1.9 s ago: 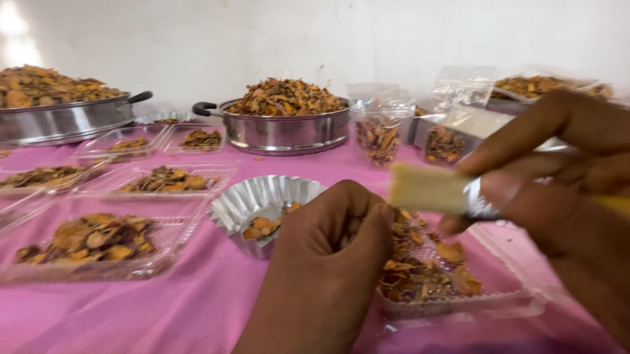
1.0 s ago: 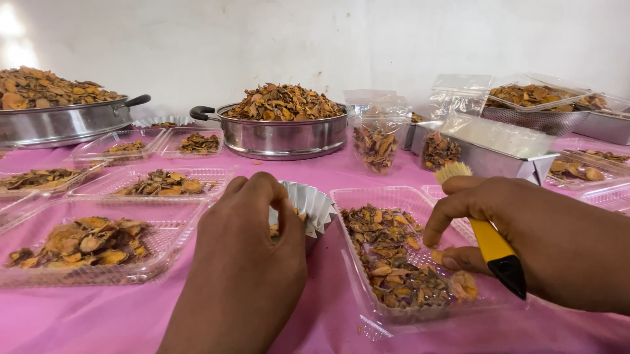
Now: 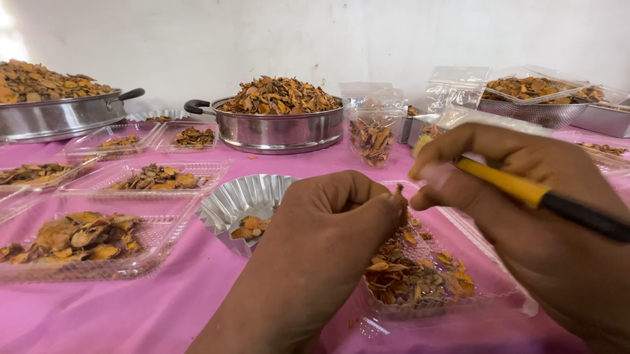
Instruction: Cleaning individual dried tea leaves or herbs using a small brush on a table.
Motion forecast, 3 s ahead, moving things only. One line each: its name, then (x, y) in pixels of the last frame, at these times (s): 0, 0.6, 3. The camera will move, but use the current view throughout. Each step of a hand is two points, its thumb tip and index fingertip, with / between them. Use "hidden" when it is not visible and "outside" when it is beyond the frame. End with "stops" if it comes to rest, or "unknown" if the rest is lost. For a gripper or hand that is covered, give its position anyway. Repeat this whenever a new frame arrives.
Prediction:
yellow-handled brush: (507, 183) (509, 194) (533, 202)
dried orange herb slice: (400, 199) (377, 199) (355, 204)
left hand: (400, 199)/(376, 232) (377, 206)/(370, 240) (356, 207)/(343, 249)
right hand: (424, 171)/(413, 179) (488, 161)/(488, 114) (444, 201)/(448, 269)

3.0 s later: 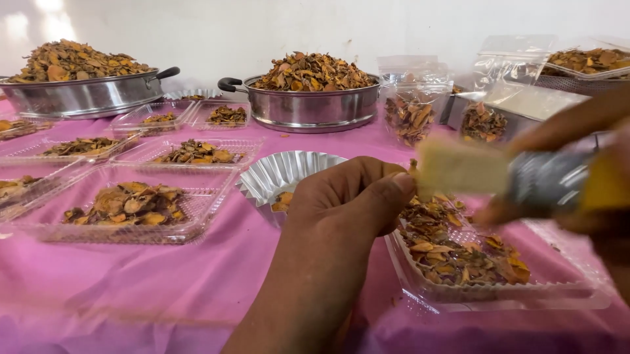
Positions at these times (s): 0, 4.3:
yellow-handled brush: (600, 183) (618, 207)
left hand: (406, 178)/(393, 219) (320, 181)/(306, 196)
right hand: (492, 180)/(492, 251) (522, 212)/(474, 223)

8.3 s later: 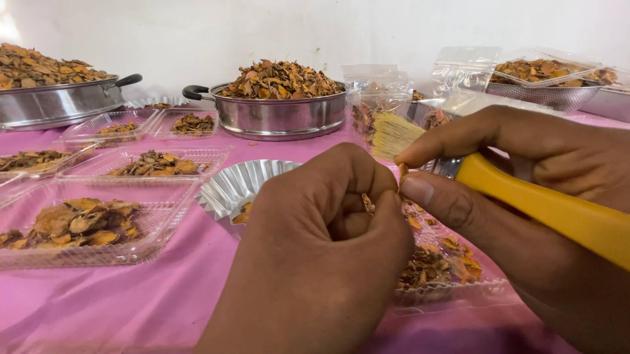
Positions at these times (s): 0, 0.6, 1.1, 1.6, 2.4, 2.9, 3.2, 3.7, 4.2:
yellow-handled brush: hidden hidden (556, 178) (435, 209) (499, 169) (512, 184) (513, 183) (548, 140) (494, 241)
small dried orange herb slice: (403, 172) (374, 177) hidden hidden hidden hidden hidden hidden hidden
round brown dried herb slice: hidden hidden hidden hidden (399, 190) (398, 195) (392, 192) (371, 191) (362, 194)
left hand: (394, 213)/(382, 237) (369, 198)/(362, 217) (262, 192)/(257, 218) (262, 209)/(258, 229) (309, 194)/(315, 210) (375, 202)/(392, 228) (389, 192)/(374, 231) (363, 193)/(339, 235) (351, 201)/(327, 242)

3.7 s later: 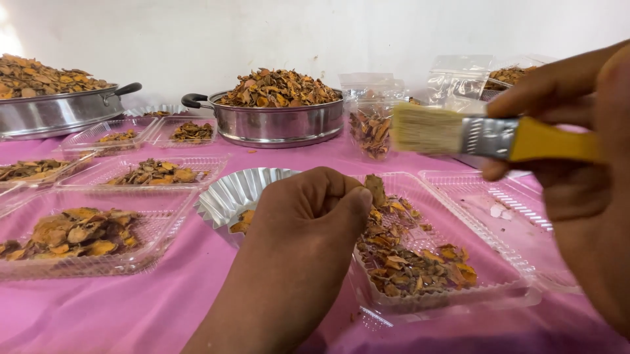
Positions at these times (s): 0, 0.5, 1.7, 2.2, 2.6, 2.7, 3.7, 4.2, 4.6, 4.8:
yellow-handled brush: (537, 141) (489, 235) hidden hidden hidden (496, 206) hidden hidden hidden (513, 168)
round brown dried herb slice: (374, 190) (365, 193) (364, 197) (388, 204) (396, 208) (396, 205) (374, 200) (367, 192) (315, 159) hidden
left hand: (366, 192)/(345, 231) (355, 200)/(333, 238) (354, 198)/(319, 240) (377, 209)/(363, 238) (387, 208)/(389, 225) (387, 205)/(391, 224) (365, 201)/(326, 241) (358, 197)/(324, 239) (322, 183)/(314, 208) (283, 201)/(277, 219)
right hand: (570, 67)/(488, 120) (453, 146)/(439, 163) unknown

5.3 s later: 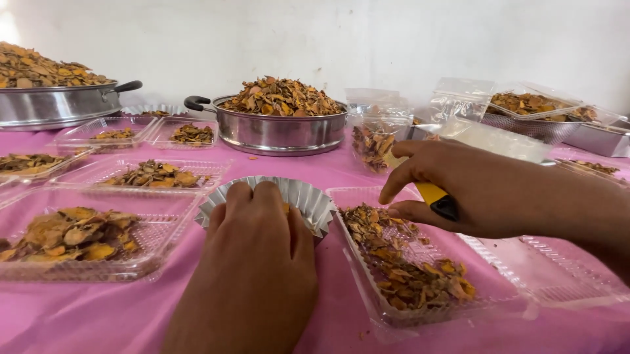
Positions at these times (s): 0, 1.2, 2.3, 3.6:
yellow-handled brush: (428, 191) (398, 185) (409, 196) (579, 221)
left hand: (298, 217)/(288, 230) (360, 169)/(338, 183) (348, 218)/(345, 242) (378, 184)/(350, 210)
right hand: (393, 214)/(385, 206) (377, 209)/(378, 211) (378, 220)/(386, 221) (493, 177)/(465, 164)

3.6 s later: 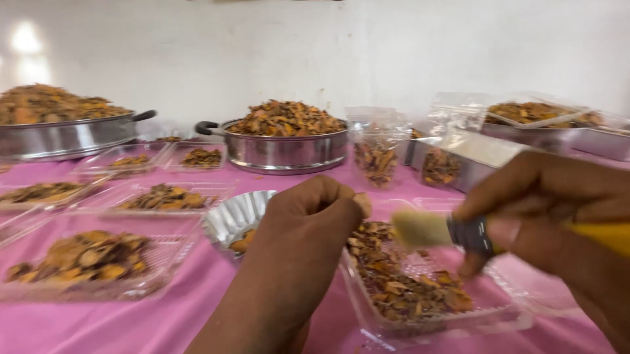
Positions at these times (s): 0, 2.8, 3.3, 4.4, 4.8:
yellow-handled brush: (537, 234) (551, 198) (451, 244) (429, 275) (443, 256)
small pale dried herb slice: (361, 205) (307, 192) hidden hidden hidden
left hand: (364, 205)/(335, 230) (307, 218)/(312, 228) (262, 226)/(269, 222) (297, 242)/(296, 251) (300, 242)/(298, 256)
right hand: (458, 196)/(435, 184) (489, 189)/(454, 199) (396, 246)/(385, 263) (372, 298)/(369, 310) (387, 264)/(374, 284)

